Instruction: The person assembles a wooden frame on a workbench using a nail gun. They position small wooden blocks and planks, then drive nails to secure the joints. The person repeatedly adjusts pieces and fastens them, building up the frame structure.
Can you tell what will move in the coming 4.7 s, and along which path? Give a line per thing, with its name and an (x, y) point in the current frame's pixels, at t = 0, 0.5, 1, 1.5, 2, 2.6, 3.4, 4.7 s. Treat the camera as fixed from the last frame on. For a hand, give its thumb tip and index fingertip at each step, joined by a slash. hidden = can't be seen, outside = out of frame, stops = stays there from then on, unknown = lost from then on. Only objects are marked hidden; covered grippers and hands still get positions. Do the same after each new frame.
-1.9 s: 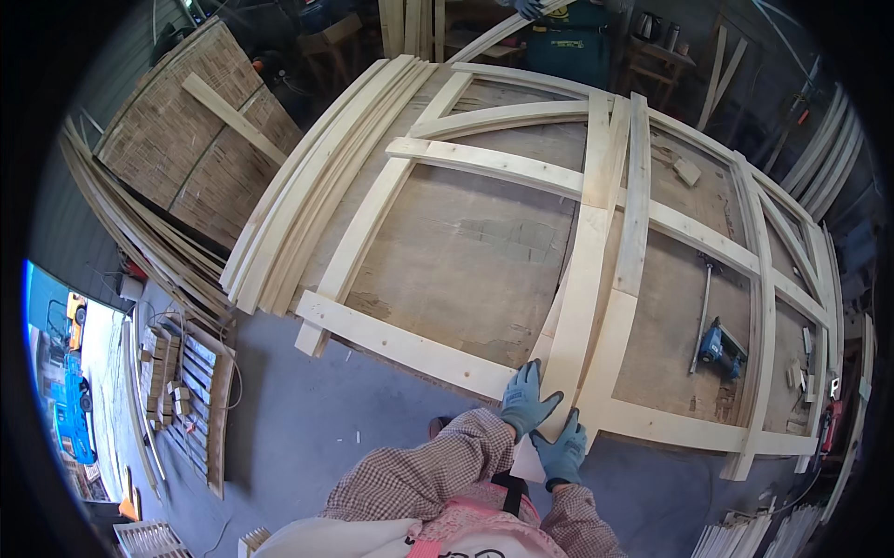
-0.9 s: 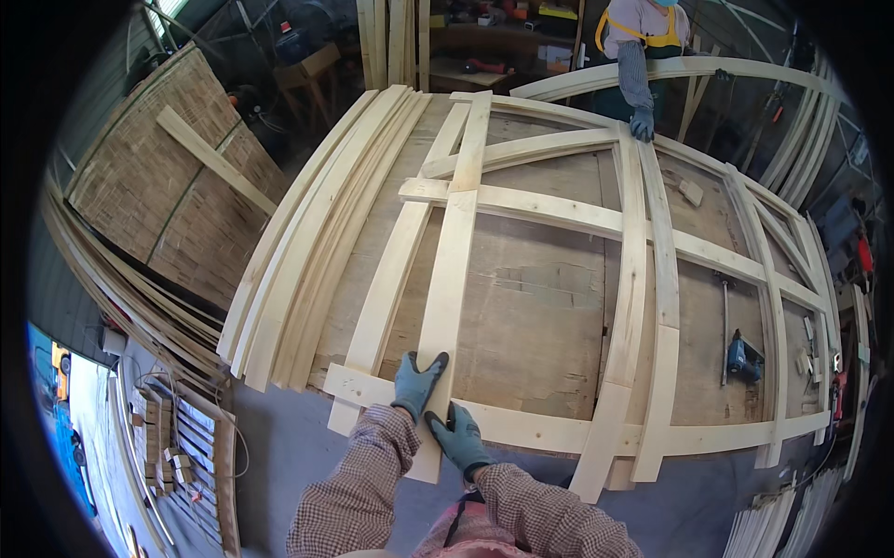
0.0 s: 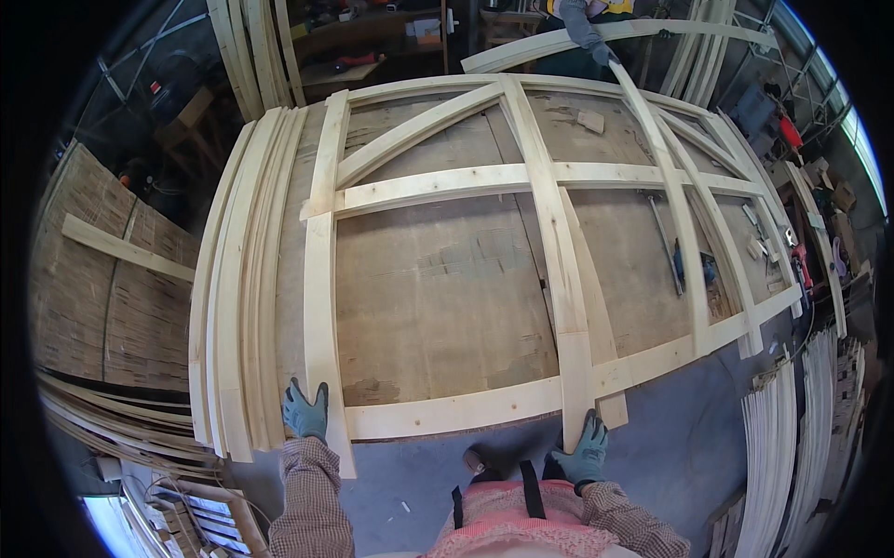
short pale wooden plank: (320, 251) (320, 251) (313, 261) (312, 276) (311, 278) (309, 256) stops
short pale wooden plank: (555, 237) (566, 234) (569, 230) (569, 219) (573, 227) (570, 235) (565, 230) (562, 223)
left hand: (326, 391)/(296, 384) (354, 456)/(307, 438) (348, 456)/(298, 438) (353, 463)/(319, 458) (346, 463)/(319, 458) (329, 451)/(313, 447) (403, 516)/(366, 506) (476, 528)/(448, 522)
right hand: (556, 451)/(594, 411) (588, 429)/(615, 387) (601, 426)/(635, 395) (602, 420)/(633, 402) (597, 420)/(629, 401) (594, 422)/(627, 404) (585, 424)/(622, 406) (626, 465)/(647, 438)

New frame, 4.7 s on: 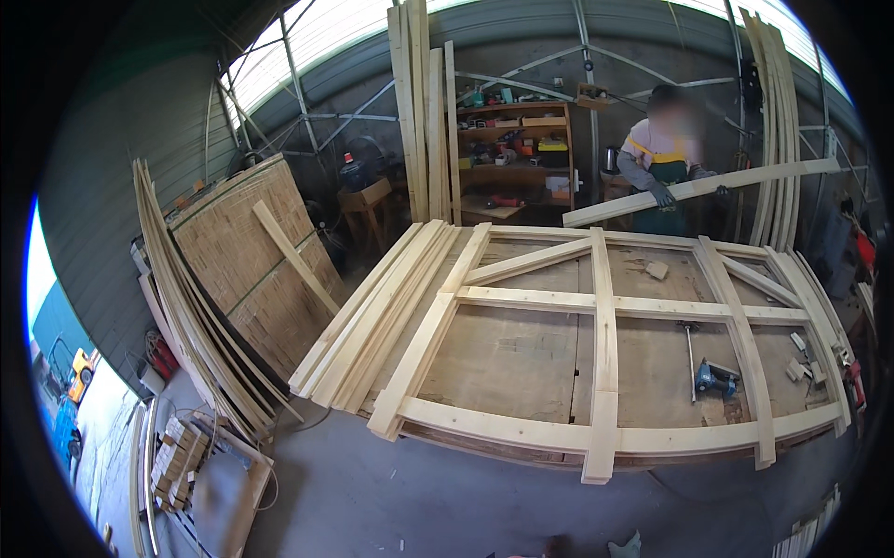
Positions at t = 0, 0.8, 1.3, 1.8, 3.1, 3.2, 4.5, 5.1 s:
long pale wooden plank: (698, 186) (698, 186) (698, 186) (698, 186) (720, 304) (717, 306) (747, 420) (747, 448)
left hand: (451, 541)/(432, 532) (531, 551)/(511, 535) (629, 547)/(620, 525) (714, 480)/(708, 463) (749, 413)/(735, 406) (750, 414)/(735, 407) (761, 423)/(760, 421) (730, 434)/(727, 438)
right hand: (607, 542)/(638, 527) outside outside outside (789, 319)/(784, 297) (790, 320)/(783, 298) (834, 433)/(835, 409) (809, 434)/(805, 412)

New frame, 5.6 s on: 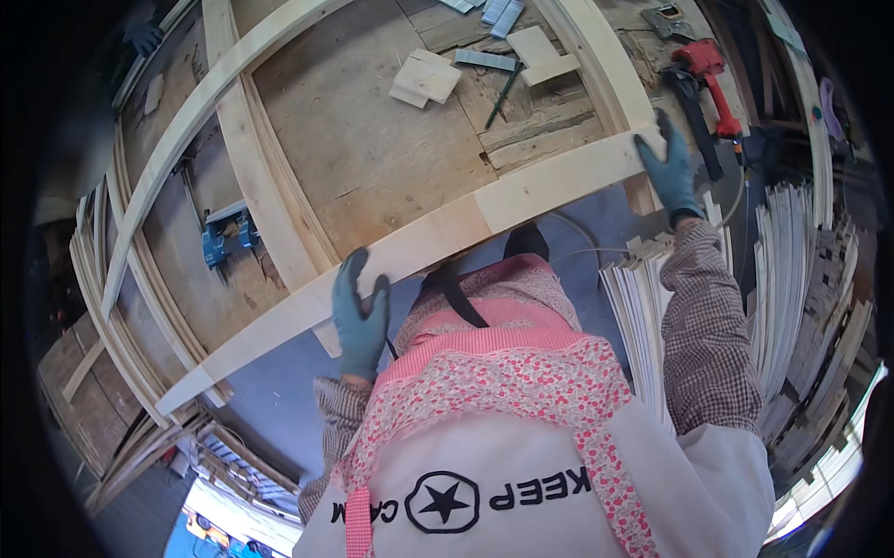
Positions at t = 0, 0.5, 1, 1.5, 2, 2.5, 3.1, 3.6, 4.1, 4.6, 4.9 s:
long pale wooden plank: (349, 279) (420, 263) (392, 283) (361, 272) stops
metal tape dispenser: (669, 22) (669, 22) (652, 8) (608, 166) (538, 221) (523, 224) (510, 207) (524, 235) (516, 234) (523, 247) (527, 244)
left hand: (381, 282)/(361, 256) (481, 224)/(459, 202) (460, 215)/(452, 211) (424, 205)/(423, 186) (557, 271)/(546, 239) (590, 267)/(542, 213) (582, 264)/(536, 221) (600, 284)/(583, 242) (593, 272)/(570, 232) (596, 310)/(588, 266) (548, 295)/(539, 259)
right hand: (633, 139)/(656, 111) (680, 50)/(690, 31) (666, 25)/(662, 17) (641, 158)/(630, 138) (550, 204)/(560, 189) (521, 224)/(532, 194) (514, 228)/(531, 210) (533, 260)/(537, 231) (525, 256)/(536, 235) (533, 273)/(540, 248) (543, 268)/(543, 252)

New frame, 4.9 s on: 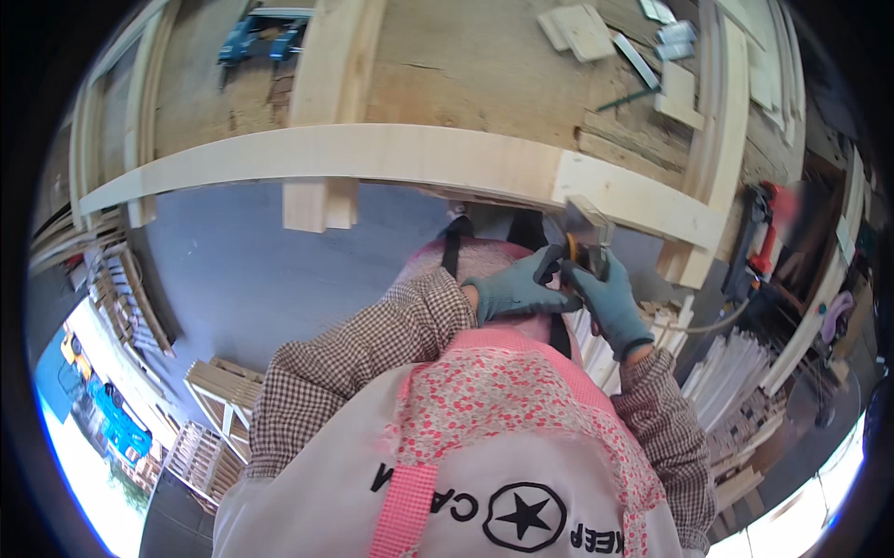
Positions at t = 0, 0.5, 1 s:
long pale wooden plank: (370, 151) (283, 153) (273, 131)
metal tape dispenser: (585, 237) (627, 257) (631, 266)
left hand: (564, 296)/(569, 258) (430, 156)/(437, 167) (434, 116)/(434, 128)
right hand: (573, 269)/(578, 254) (608, 285)/(615, 271) (614, 296)/(619, 276)

